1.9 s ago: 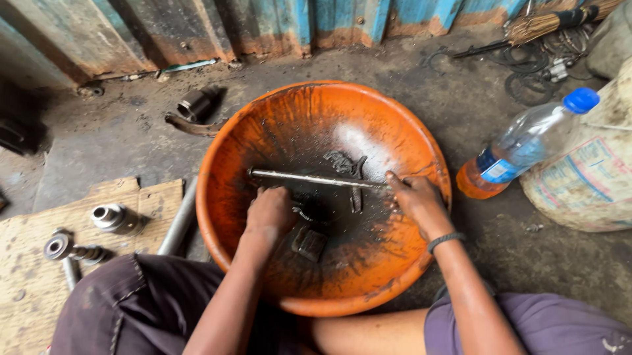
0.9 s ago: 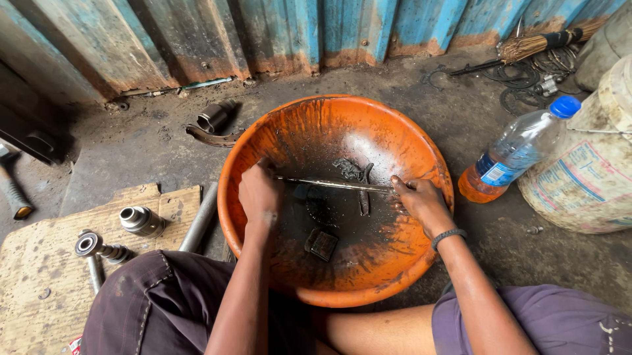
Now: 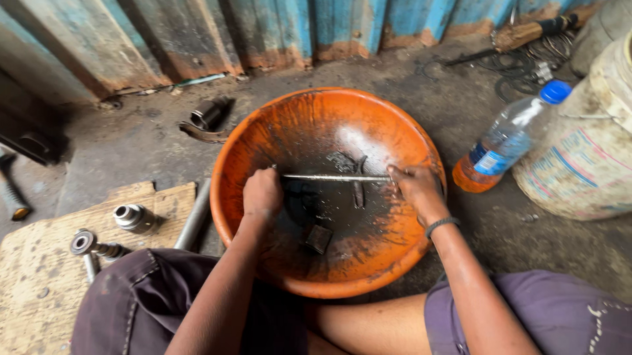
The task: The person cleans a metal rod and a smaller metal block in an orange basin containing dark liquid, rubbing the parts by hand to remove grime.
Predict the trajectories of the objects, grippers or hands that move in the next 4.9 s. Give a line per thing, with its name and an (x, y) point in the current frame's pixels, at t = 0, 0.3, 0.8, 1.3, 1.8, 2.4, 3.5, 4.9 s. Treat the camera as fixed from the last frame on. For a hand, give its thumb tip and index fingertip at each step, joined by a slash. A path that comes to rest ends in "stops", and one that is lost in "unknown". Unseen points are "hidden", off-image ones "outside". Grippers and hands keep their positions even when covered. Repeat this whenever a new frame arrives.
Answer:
long steel rod: (334, 177) (328, 179) (331, 177) (335, 174) (321, 172) (330, 169) stops
small dark scrubbing scrap: hidden (324, 176) (306, 172) (279, 173) (354, 175) hidden (333, 170) (333, 169)
left hand: (275, 177)/(276, 181) (315, 187)/(322, 181) (306, 185)/(308, 176) (276, 169)/(278, 169) (342, 188)/(348, 186) (295, 167)/(299, 164) (335, 174)/(337, 163) (340, 176)/(335, 163)

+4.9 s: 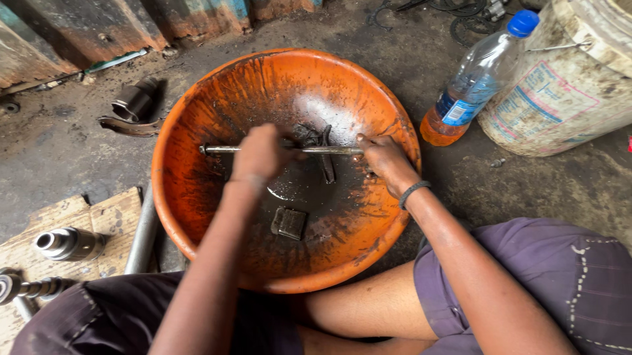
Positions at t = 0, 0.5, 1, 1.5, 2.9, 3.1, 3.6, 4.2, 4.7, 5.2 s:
small dark scrubbing scrap: (292, 150) (252, 161) (331, 150) (246, 164) (295, 153) (237, 168) (287, 150) (288, 158) (286, 151) (242, 164)
left hand: (301, 156)/(294, 143) (254, 154)/(247, 139) (327, 155)/(331, 145) (249, 159)/(246, 145) (296, 157)/(298, 152) (234, 147)/(231, 142) (280, 161)/(282, 158) (287, 161)/(293, 152) (282, 162)/(291, 154) (244, 165)/(242, 151)

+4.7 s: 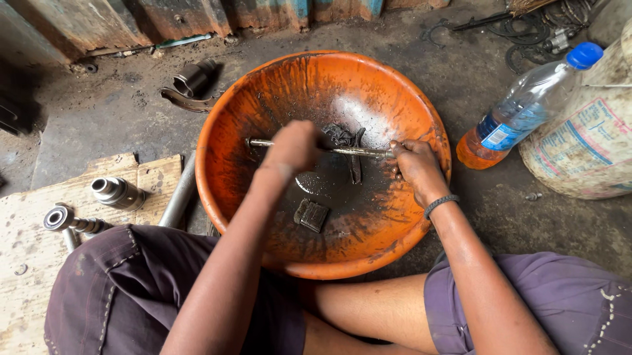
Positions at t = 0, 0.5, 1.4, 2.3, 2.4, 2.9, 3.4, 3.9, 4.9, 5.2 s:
long steel rod: (326, 149) (325, 147) (333, 126) (286, 119) (288, 103) (286, 89) (288, 110) (246, 111) (293, 118) (305, 127)
small dark scrubbing scrap: (324, 142) (281, 147) (252, 83) (153, 162) (114, 218) hidden hidden hidden (282, 121) (279, 118)
left hand: (318, 152)/(328, 145) (283, 147)/(283, 135) (251, 102)/(261, 73) (168, 170)/(155, 140) (124, 235)/(111, 204) (161, 323)/(163, 297) (170, 322)/(178, 290) (172, 314)/(175, 276) (289, 129)/(298, 110) (285, 126)/(293, 113)
right hand: (391, 143)/(387, 154) (392, 141)/(385, 155) (390, 112)/(400, 108) (274, 47)/(284, 30) (277, 30)/(291, 13) (315, 29)/(324, 18) (324, 69)/(328, 62) (272, 87)/(261, 70) (285, 70)/(292, 61) (266, 72)/(264, 68)

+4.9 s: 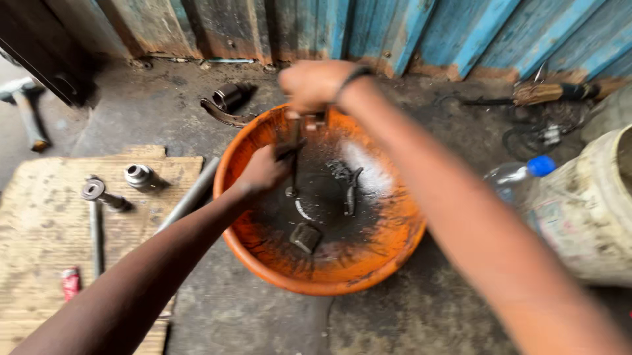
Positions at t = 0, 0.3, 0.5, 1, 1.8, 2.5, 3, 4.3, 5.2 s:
long steel rod: (294, 153) (304, 159) (299, 154) (298, 171) (344, 169) (361, 161) (342, 173) (349, 179) (359, 185)
small dark scrubbing scrap: (286, 150) (284, 147) (290, 170) (291, 148) (337, 158) (351, 158) (321, 178) (339, 180) hidden
left hand: (291, 158)/(302, 143) (288, 155)/(298, 145) (293, 174)/(299, 160) (297, 165)/(306, 156) (338, 166)/(346, 173) (357, 173)/(359, 148) (333, 192)/(334, 181) (338, 190)/(345, 190) (354, 195)/(364, 189)
right hand: (296, 116)/(304, 109) (282, 111)/(282, 106) (283, 112)/(281, 109) (305, 137)/(311, 132) (363, 173)/(367, 156) (387, 166)/(377, 149) (383, 167)/(374, 148) (389, 175)/(401, 188) (409, 184)/(414, 198)

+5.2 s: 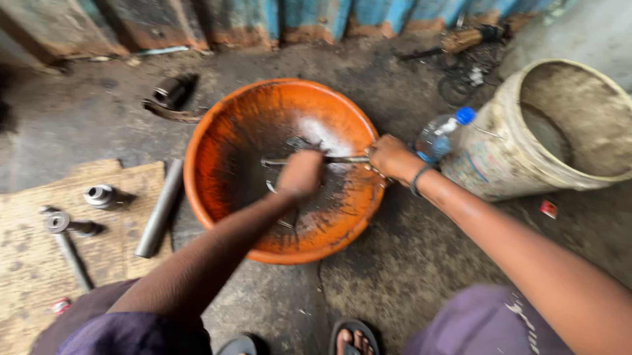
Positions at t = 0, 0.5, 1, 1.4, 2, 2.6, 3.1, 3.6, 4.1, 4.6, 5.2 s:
long steel rod: (322, 160) (314, 166) (327, 165) (309, 145) (301, 146) (290, 147) (297, 159) (323, 169) (331, 156) stops
small dark scrubbing scrap: hidden hidden hidden hidden hidden hidden (296, 151) (320, 164) (323, 155) (323, 162) (318, 164)
left hand: (320, 170)/(327, 163) (268, 172)/(265, 167) (284, 175)/(281, 174) (300, 119)/(300, 114) (309, 144)/(312, 134) (291, 155)/(290, 145) (303, 169)/(303, 148) (329, 183)/(324, 166) (333, 173)/(325, 151) (331, 176)/(325, 154) (324, 179)/(318, 158)
right hand: (366, 150)/(372, 161) (364, 159)/(374, 148) (374, 138)/(373, 134) (333, 97)/(331, 91) (324, 134)/(327, 137) (312, 136)/(314, 124) (335, 141)/(333, 129) (353, 131)/(361, 128) (356, 109)/(369, 115) (362, 111)/(377, 116) (358, 107)/(369, 119)

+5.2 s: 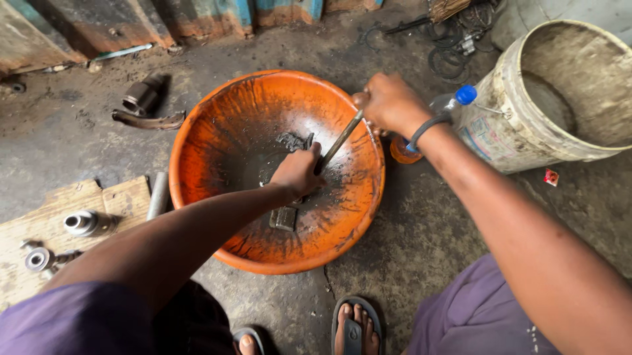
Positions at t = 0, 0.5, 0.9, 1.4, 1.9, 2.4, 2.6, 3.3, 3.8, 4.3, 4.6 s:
long steel rod: (329, 156) (326, 155) (331, 146) (339, 139) (335, 144) (331, 141) (329, 145) (336, 145) (322, 137) (314, 135) (313, 143)
small dark scrubbing scrap: (318, 164) (314, 171) (317, 163) (328, 146) (328, 148) (324, 142) (308, 168) (283, 168) (268, 146) (262, 104) (301, 109)
left hand: (326, 179)/(316, 158) (323, 180)/(316, 163) (322, 172)/(314, 159) (336, 159)/(326, 143) (337, 160)/(325, 146) (332, 154)/(320, 141) (318, 187)/(312, 170) (260, 177)/(266, 162) (265, 153)/(264, 151) (270, 113)/(280, 99) (302, 126)/(308, 100)
right hand: (356, 97)/(369, 108) (349, 94)/(363, 92) (357, 86)/(367, 104) (366, 86)/(383, 108) (358, 87)/(378, 109) (347, 82)/(369, 93) (348, 82)/(369, 94) (367, 100)/(372, 102) (330, 83)/(337, 89) (333, 70)/(352, 82) (335, 85)/(342, 85)

